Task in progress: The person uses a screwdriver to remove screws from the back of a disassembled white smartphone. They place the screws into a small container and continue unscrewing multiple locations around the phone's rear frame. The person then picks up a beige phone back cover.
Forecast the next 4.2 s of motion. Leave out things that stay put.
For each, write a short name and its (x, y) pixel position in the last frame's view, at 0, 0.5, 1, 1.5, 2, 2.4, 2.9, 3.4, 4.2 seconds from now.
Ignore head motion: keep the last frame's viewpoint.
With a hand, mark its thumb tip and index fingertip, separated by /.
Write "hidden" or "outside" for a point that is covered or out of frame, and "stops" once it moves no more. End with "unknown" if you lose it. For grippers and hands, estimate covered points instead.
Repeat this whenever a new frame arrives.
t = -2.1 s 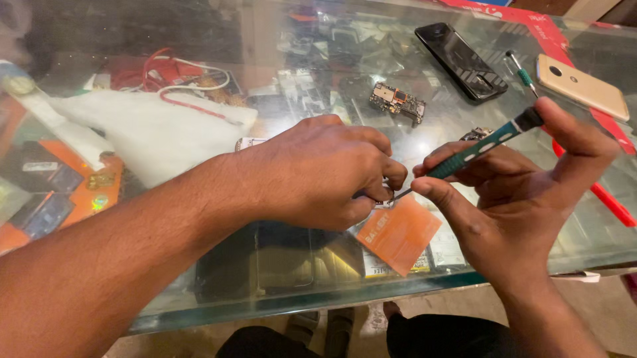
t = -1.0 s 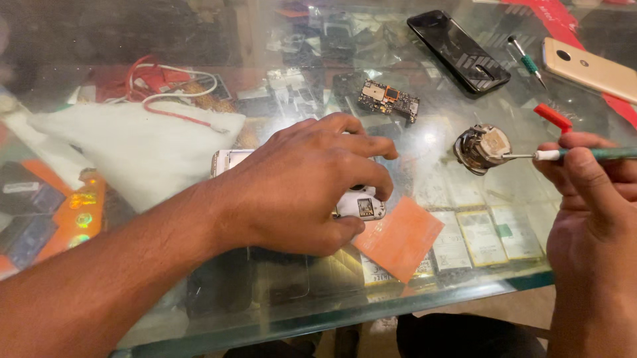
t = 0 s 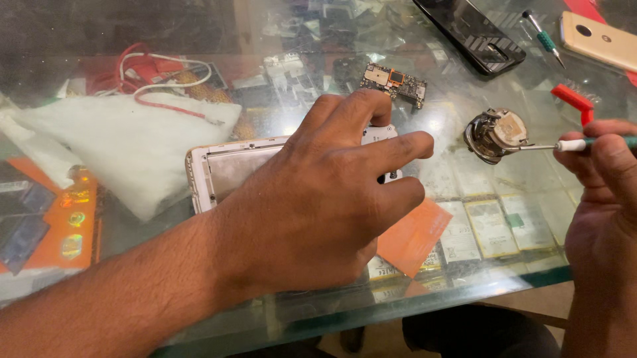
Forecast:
green precision screwdriver with white collar and black cap: (609, 143) outside outside outside outside outside outside outside outside
disassembled white smartphone: (229, 171) (231, 165) (209, 170) stops
left hand: (359, 214)/(398, 195) (381, 225)/(383, 187) (363, 236)/(368, 193) stops
right hand: (602, 148)/(593, 142) (623, 131)/outside (609, 139)/outside (608, 147)/outside (612, 146)/outside (621, 139)/outside outside outside outside

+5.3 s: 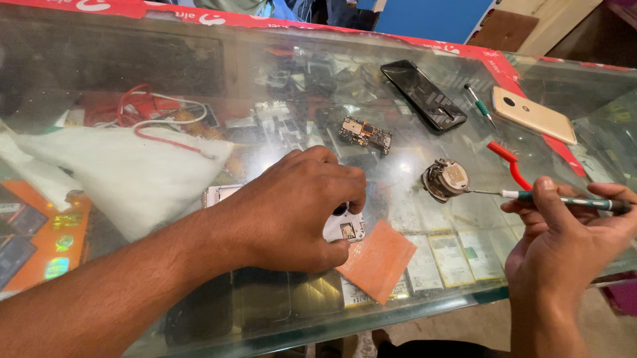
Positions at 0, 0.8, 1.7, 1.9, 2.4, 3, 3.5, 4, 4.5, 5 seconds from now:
right hand: (544, 183)/(599, 187) (549, 184)/(606, 185) (534, 182)/(598, 186) (533, 182)/(592, 189) (532, 183)/(593, 189) (535, 182)/(594, 189) (536, 186)/(600, 187) (532, 187)/(591, 191) (529, 189)/(588, 190) (537, 190)/(594, 194)

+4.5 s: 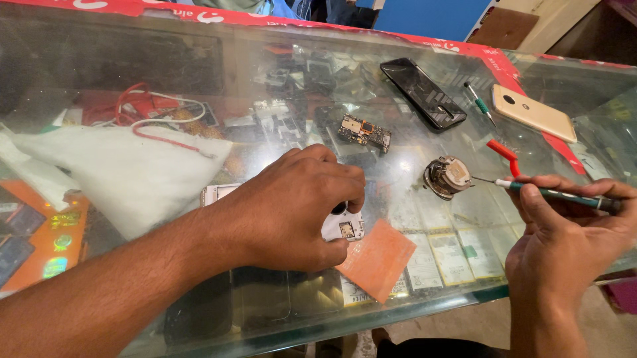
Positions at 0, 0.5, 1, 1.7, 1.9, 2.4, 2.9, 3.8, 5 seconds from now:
green precision screwdriver with white collar and black cap: (549, 193) (557, 193) (553, 192) (558, 192) (558, 188) (546, 187) (542, 187) (549, 182) (529, 186)
right hand: (529, 188)/(589, 189) (538, 188)/(595, 192) (533, 185)/(592, 189) (540, 188)/(597, 193) (541, 181)/(595, 189) (530, 184)/(587, 184) (527, 179)/(579, 183) (541, 174)/(591, 176) (510, 182)/(555, 189)

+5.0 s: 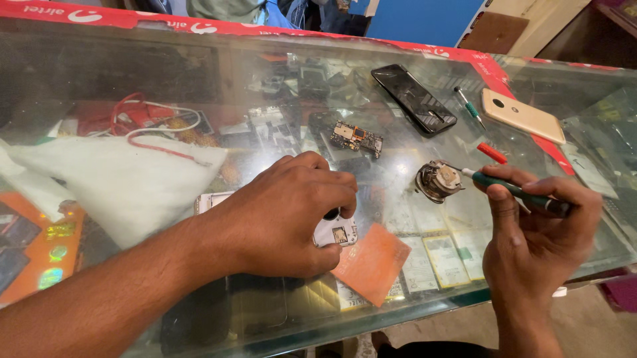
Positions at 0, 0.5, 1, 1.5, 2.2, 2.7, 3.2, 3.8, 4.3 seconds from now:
green precision screwdriver with white collar and black cap: (512, 189) (508, 190) (517, 190) (520, 190) (508, 208) (476, 227) (470, 231) (440, 231) (438, 232)
tiny screw: hidden hidden hidden (446, 161) (404, 188) (364, 204) (364, 213) hidden hidden
left hand: (328, 250)/(339, 221) (327, 252)/(340, 221) (328, 252)/(339, 221) (329, 254)/(339, 220) (356, 220)/(355, 192) (356, 225)/(349, 207) (342, 213)/(340, 214) (328, 241)/(333, 242) (326, 246)/(334, 253)
right hand: (494, 186)/(536, 192) (489, 186)/(530, 189) (502, 186)/(544, 196) (506, 184)/(545, 194) (510, 211)/(543, 212) (471, 229)/(508, 226) (468, 230)/(498, 225) (438, 230)/(462, 228) (434, 228)/(457, 229)

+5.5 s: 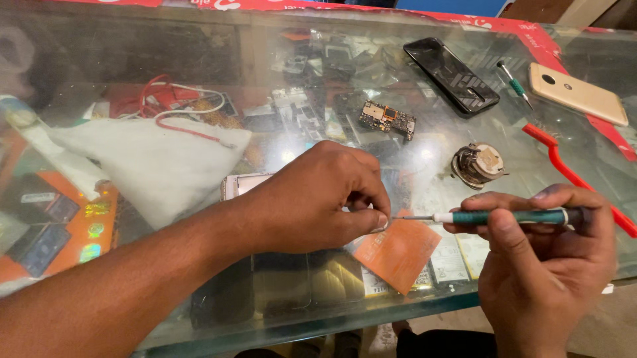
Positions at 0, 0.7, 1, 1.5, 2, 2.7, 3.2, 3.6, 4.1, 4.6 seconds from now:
green precision screwdriver with white collar and black cap: (500, 217) (490, 204) (484, 205) (481, 206) (481, 210) (439, 187) (423, 170) (433, 174) (433, 178) (439, 189)
left hand: (380, 221)/(381, 219) (372, 217)/(375, 215) (370, 218)/(374, 216) (370, 217)/(373, 216) (371, 217)/(374, 218) (357, 221)/(367, 218) (359, 226)/(360, 229) (357, 226)/(364, 228) (361, 229)/(359, 228) (360, 230)/(357, 229)
right hand: (502, 210)/(538, 208) (479, 204)/(551, 170) (471, 206)/(540, 172) (470, 206)/(536, 175) (465, 215)/(536, 186) (407, 201)/(491, 139) (389, 203)/(462, 116) (398, 205)/(470, 119) (409, 214)/(468, 138) (409, 216)/(471, 146)

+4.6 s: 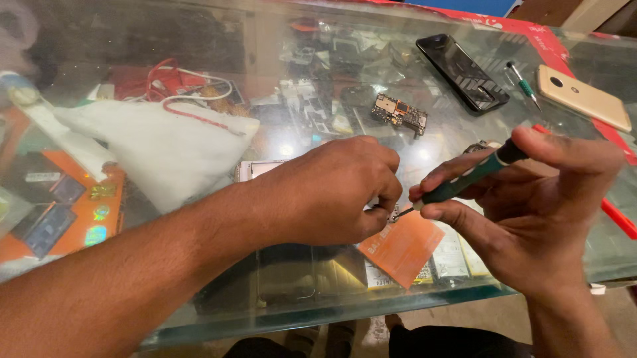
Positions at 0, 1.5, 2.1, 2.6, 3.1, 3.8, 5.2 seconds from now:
green precision screwdriver with white collar and black cap: (468, 178) (462, 174) (464, 176) (462, 175) (467, 183) (475, 188) (487, 186)
right hand: (431, 205)/(507, 135) (427, 208)/(512, 141) (414, 206)/(512, 126) (428, 218)/(518, 140) (430, 209)/(514, 136) (434, 205)/(548, 157) (440, 201)/(551, 166)

